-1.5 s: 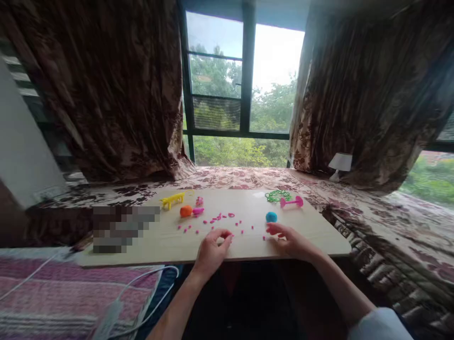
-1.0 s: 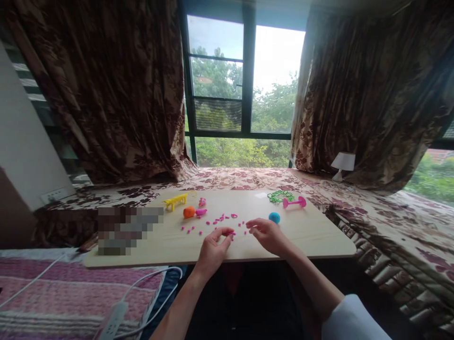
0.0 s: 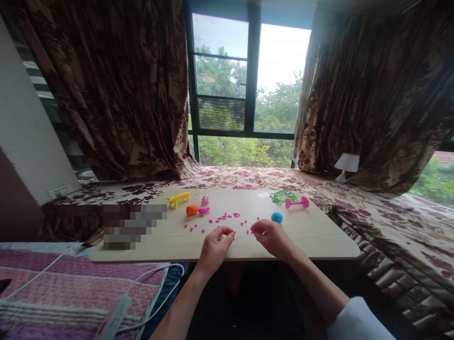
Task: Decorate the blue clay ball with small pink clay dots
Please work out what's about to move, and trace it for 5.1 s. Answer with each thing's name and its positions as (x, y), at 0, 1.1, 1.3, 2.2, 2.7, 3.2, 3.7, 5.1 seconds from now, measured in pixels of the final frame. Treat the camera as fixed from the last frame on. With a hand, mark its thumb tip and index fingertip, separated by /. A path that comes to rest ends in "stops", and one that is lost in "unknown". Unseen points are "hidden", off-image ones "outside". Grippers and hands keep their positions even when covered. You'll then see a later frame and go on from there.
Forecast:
small pink clay piece: (235, 232) (236, 234) (236, 234) (237, 233) (236, 233) (236, 232) (234, 231) (246, 230)
pink clay dot: (253, 232) hidden hidden hidden hidden hidden (262, 218) (262, 218)
left hand: (234, 234)/(234, 235) (236, 235)/(236, 237) (236, 235)/(236, 237) (236, 235)/(237, 237) (235, 235)/(236, 236) (235, 234)/(236, 235) (235, 231)/(235, 232) (247, 232)/(247, 230)
right hand: (257, 233)/(251, 233) (283, 271)/(269, 244) (272, 263)/(259, 237) (270, 273)/(260, 247) (276, 283)/(262, 250) (286, 237)/(270, 226) (287, 229)/(278, 228) (250, 232)/(246, 228)

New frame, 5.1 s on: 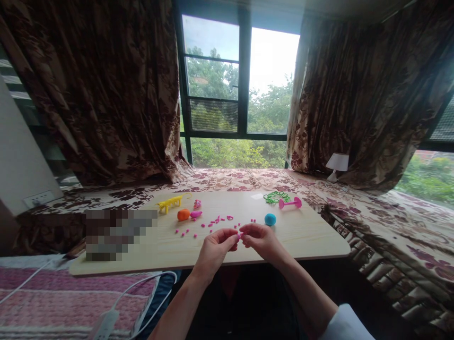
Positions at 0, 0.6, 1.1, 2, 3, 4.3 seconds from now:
left hand: (239, 236)/(240, 234) (238, 233)/(239, 235) (226, 236)/(227, 235) (226, 239)/(227, 238) (226, 238)/(227, 238) (239, 237)/(242, 244)
right hand: (242, 236)/(238, 232) (246, 229)/(241, 232) (267, 245)/(262, 251) (268, 260)/(257, 236) (269, 259)/(260, 235) (244, 240)/(238, 243)

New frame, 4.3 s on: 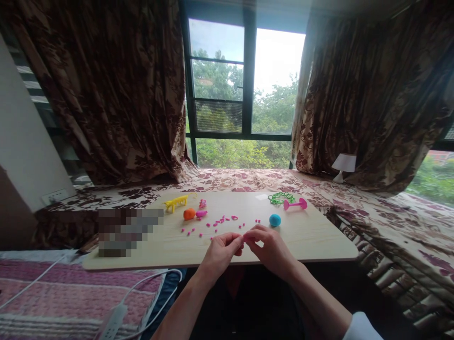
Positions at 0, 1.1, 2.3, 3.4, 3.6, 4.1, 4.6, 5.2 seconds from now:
left hand: (244, 237)/(247, 244) (241, 234)/(242, 231) (231, 236)/(233, 233) (232, 236)/(233, 234) (231, 236)/(232, 231) (244, 239)/(243, 235) (243, 239)/(248, 239) (243, 240)/(247, 241)
right hand: (250, 240)/(244, 243) (245, 238)/(239, 238) (272, 268)/(269, 243) (285, 241)/(267, 221) (281, 242)/(265, 233) (255, 244)/(249, 237) (252, 241)/(247, 243) (249, 242)/(243, 245)

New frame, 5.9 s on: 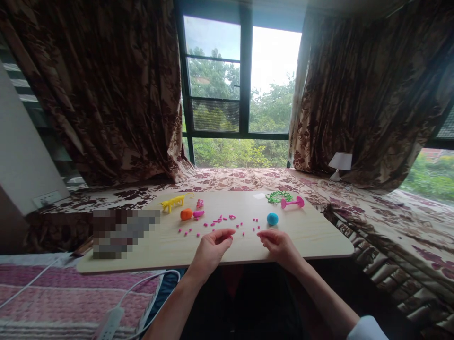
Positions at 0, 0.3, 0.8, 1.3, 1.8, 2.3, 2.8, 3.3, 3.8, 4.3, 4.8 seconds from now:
small pink clay piece: (234, 232) hidden hidden hidden hidden hidden hidden hidden hidden (208, 239) (208, 239)
pink clay dot: (259, 234) hidden hidden hidden hidden hidden hidden hidden hidden (257, 240) (249, 239)
left hand: (235, 239)/(235, 234) (236, 243)/(238, 247) (235, 247)/(238, 252) (243, 268)/(243, 247) (242, 270)/(239, 247) (242, 272)/(236, 248) (241, 268)/(234, 245) (239, 263)/(233, 243) (240, 248)/(237, 233) (228, 212)/(227, 206) (229, 214)/(229, 210)
right hand: (261, 238)/(256, 237) (267, 241)/(264, 244) (271, 261)/(261, 255) (276, 277)/(261, 250) (277, 276)/(264, 248) (276, 273)/(264, 246) (279, 268)/(267, 241) (277, 263)/(267, 237) (273, 251)/(256, 233) (265, 237)/(255, 234) (241, 212)/(241, 210)

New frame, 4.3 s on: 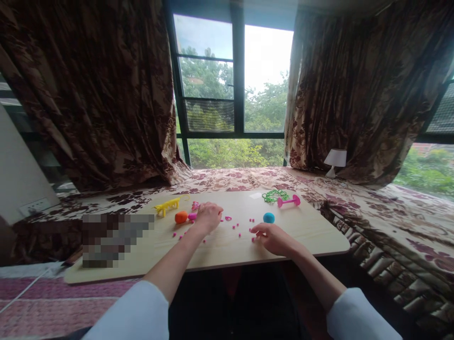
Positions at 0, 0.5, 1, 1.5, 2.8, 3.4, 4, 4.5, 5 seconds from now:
flat pink clay scrap: (228, 219) (228, 219) (224, 213) (230, 215) (226, 244) (226, 247) stops
left hand: (224, 213)/(223, 207) (225, 216)/(225, 211) (225, 215)/(225, 210) (231, 213)/(233, 216) (227, 247)/(229, 247) stops
right hand: (262, 237)/(251, 234) (237, 213)/(237, 210) (229, 213)/(230, 211) (236, 214)/(233, 212) (259, 251)/(252, 251) (269, 264)/(260, 243) (278, 267)/(265, 244) (280, 273)/(263, 247) (282, 268)/(268, 244)

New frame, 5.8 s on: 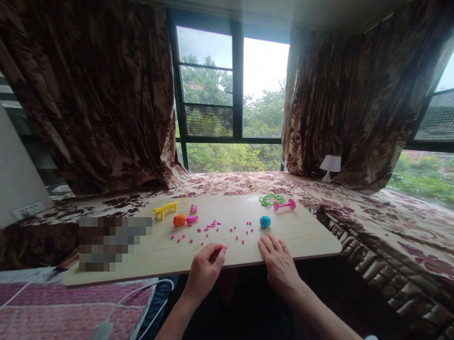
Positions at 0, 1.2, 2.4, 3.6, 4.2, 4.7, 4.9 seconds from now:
flat pink clay scrap: (225, 247) (223, 247) (212, 242) (221, 240) hidden hidden hidden
pink clay dot: hidden (238, 222) hidden (243, 231) stops
left hand: (225, 250)/(228, 251) (222, 249)/(226, 248) (210, 241)/(216, 245) (222, 244)/(224, 242) (224, 245)/(229, 242) (232, 257)/(234, 250) (231, 263)/(230, 248)
right hand: (272, 264)/(259, 242) (237, 224)/(239, 221) (222, 244)/(215, 232) (257, 241)/(253, 241) (261, 243)/(258, 245) (269, 268)/(254, 248) (273, 274)/(258, 248)

